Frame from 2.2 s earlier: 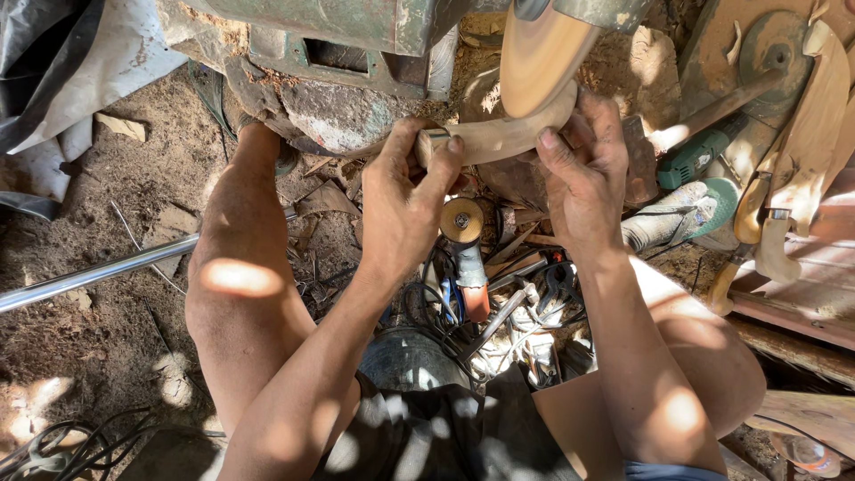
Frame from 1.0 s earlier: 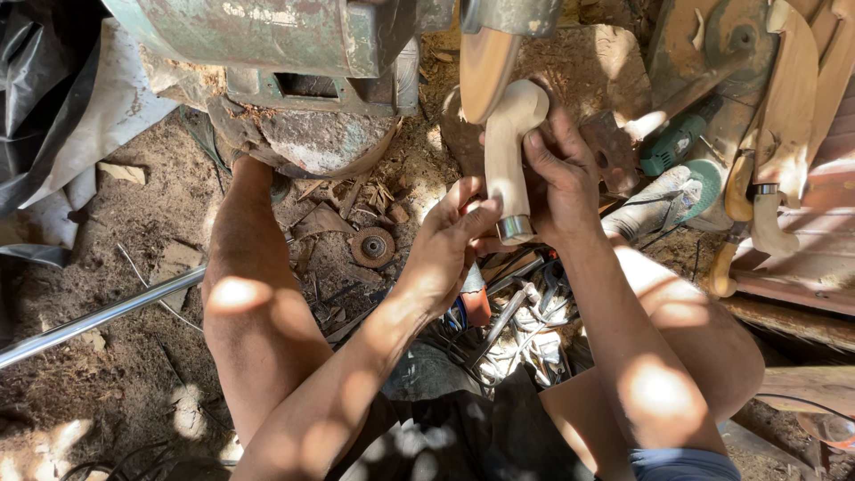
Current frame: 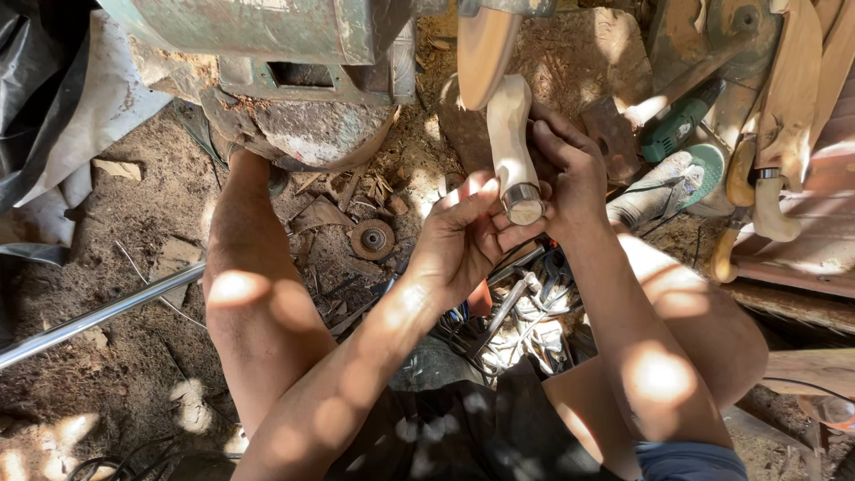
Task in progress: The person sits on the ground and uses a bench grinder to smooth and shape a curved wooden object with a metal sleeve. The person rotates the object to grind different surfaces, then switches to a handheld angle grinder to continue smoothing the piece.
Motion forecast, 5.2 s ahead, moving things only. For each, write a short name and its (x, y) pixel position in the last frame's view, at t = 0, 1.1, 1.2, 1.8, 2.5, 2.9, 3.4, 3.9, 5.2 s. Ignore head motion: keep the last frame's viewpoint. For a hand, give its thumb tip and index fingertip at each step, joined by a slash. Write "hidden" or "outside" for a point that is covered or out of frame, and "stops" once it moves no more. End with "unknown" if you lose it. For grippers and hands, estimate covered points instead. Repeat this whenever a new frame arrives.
curved wooden handle with metal sleeve: (510, 147) (496, 119) (495, 118) (509, 153) (507, 141) (492, 133) (489, 128) (505, 143) (544, 157)
left hand: (488, 185)/(513, 180) (489, 153)/(500, 140) (486, 148)/(499, 136) (516, 223)/(517, 192) (438, 159)/(440, 156) (446, 143)/(437, 137) (444, 137)/(461, 136) (446, 154)/(461, 154) (503, 214)/(496, 172)
right hand: (543, 127)/(524, 100) (516, 74)/(513, 27) (515, 69)/(510, 25) (531, 134)/(525, 94) (562, 118)/(554, 73) (538, 124)/(546, 66) (512, 122)/(539, 76) (544, 148)/(563, 91) (586, 160)/(579, 94)

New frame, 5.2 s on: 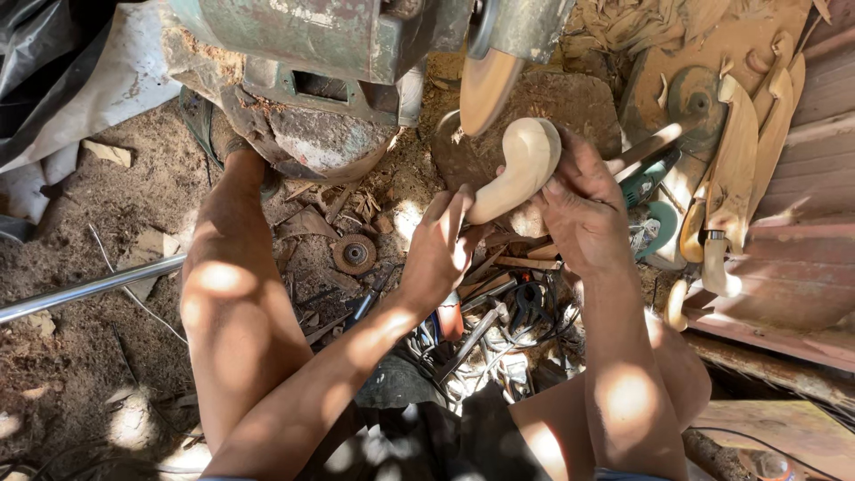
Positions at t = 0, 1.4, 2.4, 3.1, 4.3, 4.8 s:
curved wooden handle with metal sleeve: (514, 180) (500, 162) (501, 162) (512, 171) stops
left hand: (473, 231)/(470, 192) (436, 185)/(432, 144) (431, 189)/(444, 144) (486, 204)/(489, 182) (493, 195)/(491, 169) (485, 188)/(477, 160)
right hand: (551, 183)/(549, 127) (534, 178)/(540, 117) (523, 178)/(540, 123) (531, 172)/(535, 123) (547, 161)/(539, 121) (558, 169)/(557, 123)

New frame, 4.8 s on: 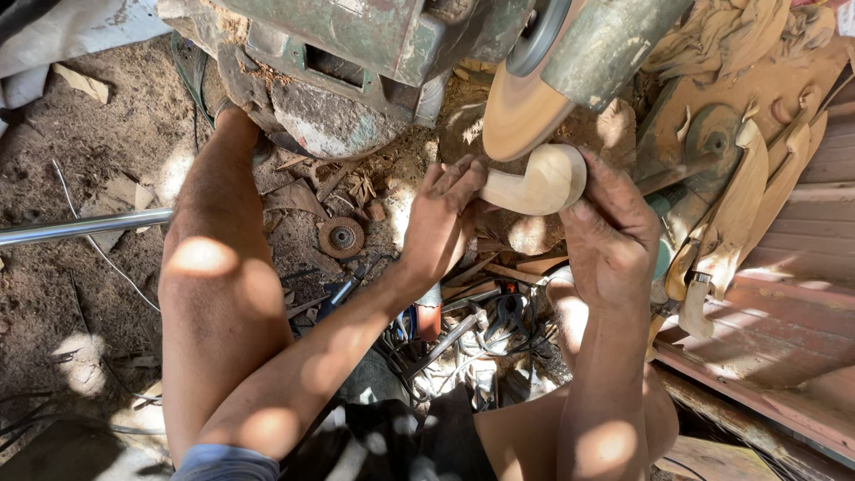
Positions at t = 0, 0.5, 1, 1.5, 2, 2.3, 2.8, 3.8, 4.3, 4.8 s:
curved wooden handle with metal sleeve: (530, 190) (539, 192) (540, 200) (537, 195) (527, 187) (524, 188) (521, 183) (529, 189) (535, 197) (538, 207)
left hand: (492, 199)/(490, 167) (519, 227)/(507, 186) (548, 267)/(546, 236) (464, 204)/(477, 164) (457, 182)/(467, 143) (439, 175)/(467, 143) (444, 173)/(463, 132) (474, 173)/(486, 169) (533, 250)/(517, 209) (552, 275)/(553, 241)
right hand: (580, 205)/(592, 157) (579, 197)/(576, 146) (577, 181)/(571, 140) (601, 198)/(596, 161) (587, 197)/(589, 167) (579, 201)/(583, 166) (580, 194)/(587, 163) (584, 184)/(577, 146) (577, 180)/(569, 145) (576, 172)/(566, 141)

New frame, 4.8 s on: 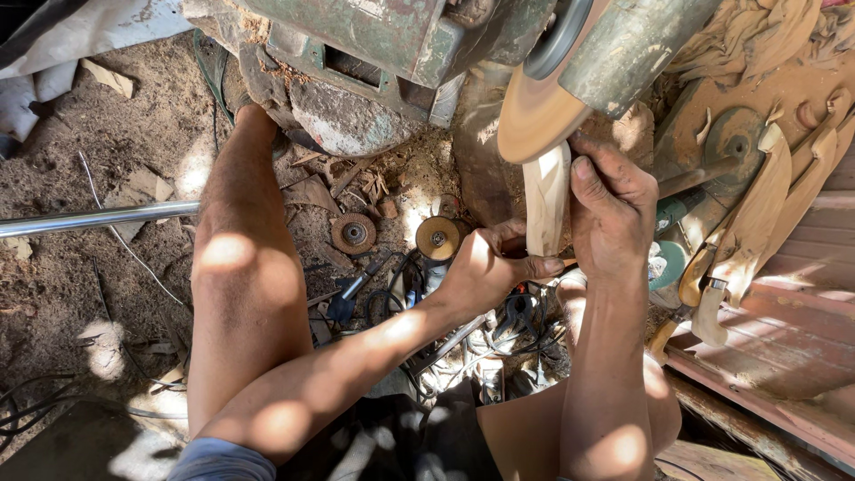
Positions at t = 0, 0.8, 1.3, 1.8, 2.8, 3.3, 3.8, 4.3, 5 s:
curved wooden handle with metal sleeve: (544, 200) (550, 212) (543, 209) (536, 207) (563, 181) (544, 187) (548, 189) (527, 172) (533, 179)
left hand: (557, 267)/(558, 235) (558, 262)/(558, 257) (550, 280)/(558, 238) (551, 270)/(547, 235) (543, 252)/(515, 197) (531, 238)/(536, 217) (529, 237)/(536, 217) (501, 217)/(490, 204) (506, 212)/(502, 211)
right hand: (582, 165)/(573, 134) (582, 153)/(574, 134) (563, 212)/(563, 136) (558, 164)/(569, 113) (565, 182)/(616, 151) (559, 194)/(594, 145) (586, 186)/(605, 146) (566, 178)/(573, 132) (560, 170)/(568, 132)

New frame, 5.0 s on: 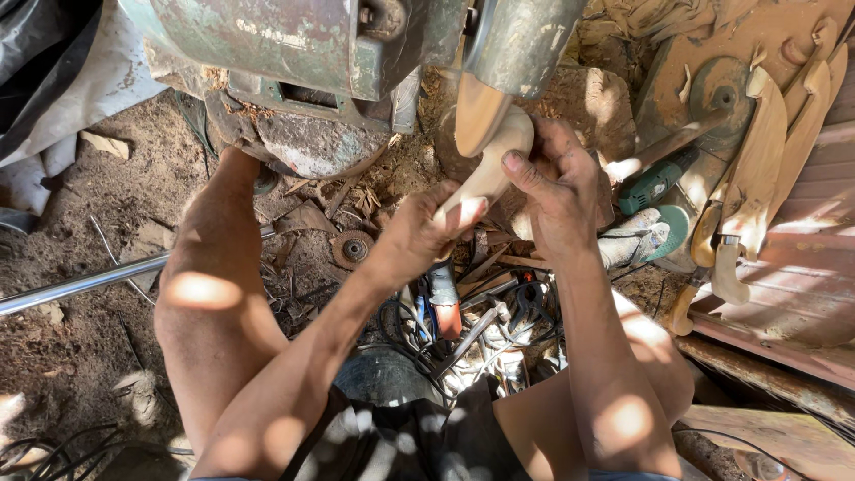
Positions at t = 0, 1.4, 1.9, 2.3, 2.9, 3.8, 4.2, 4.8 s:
curved wooden handle with metal sleeve: (492, 170) (532, 191) (529, 167) (517, 165) (506, 154) (502, 161) (501, 161) (505, 170)
left hand: (466, 208)/(476, 205) (534, 243)/(512, 216) (511, 221)/(478, 190) (476, 211)/(472, 166) (511, 193)/(490, 168) (506, 190)/(489, 163) (515, 199)/(499, 172) (521, 205)/(516, 189)
right hand: (510, 157)/(519, 116) (572, 180)/(554, 138) (572, 184)/(553, 121) (564, 192)/(567, 133) (547, 162)/(545, 113) (536, 168)/(538, 119) (535, 158)/(530, 115) (527, 149)/(526, 111)

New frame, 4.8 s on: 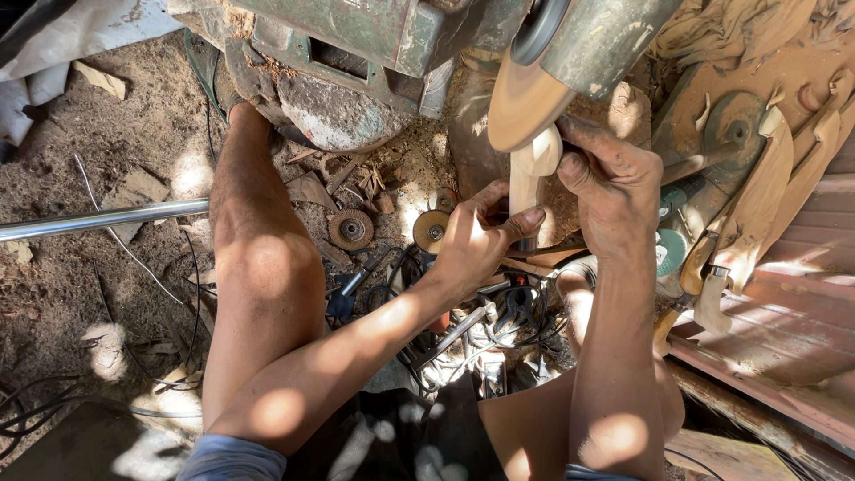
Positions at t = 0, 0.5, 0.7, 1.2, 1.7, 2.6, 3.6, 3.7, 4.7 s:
curved wooden handle with metal sleeve: (529, 176) (532, 176) (536, 172) (525, 168) (527, 169) (530, 194) (526, 169) (525, 169) (519, 203)
left hand: (539, 213)/(531, 196) (538, 213)/(531, 186) (534, 198)/(522, 154) (523, 194)/(510, 153) (532, 196)/(517, 161) (542, 227)/(545, 210) (529, 201)/(514, 159) (530, 203)/(512, 162) (526, 227)/(531, 223)
right hand: (561, 159)/(563, 120) (571, 169)/(578, 139) (571, 189)/(576, 151) (556, 172)/(558, 127) (557, 169)/(558, 126) (557, 157)/(557, 120) (564, 161)/(557, 126) (561, 160)/(554, 127) (544, 152)/(545, 120)

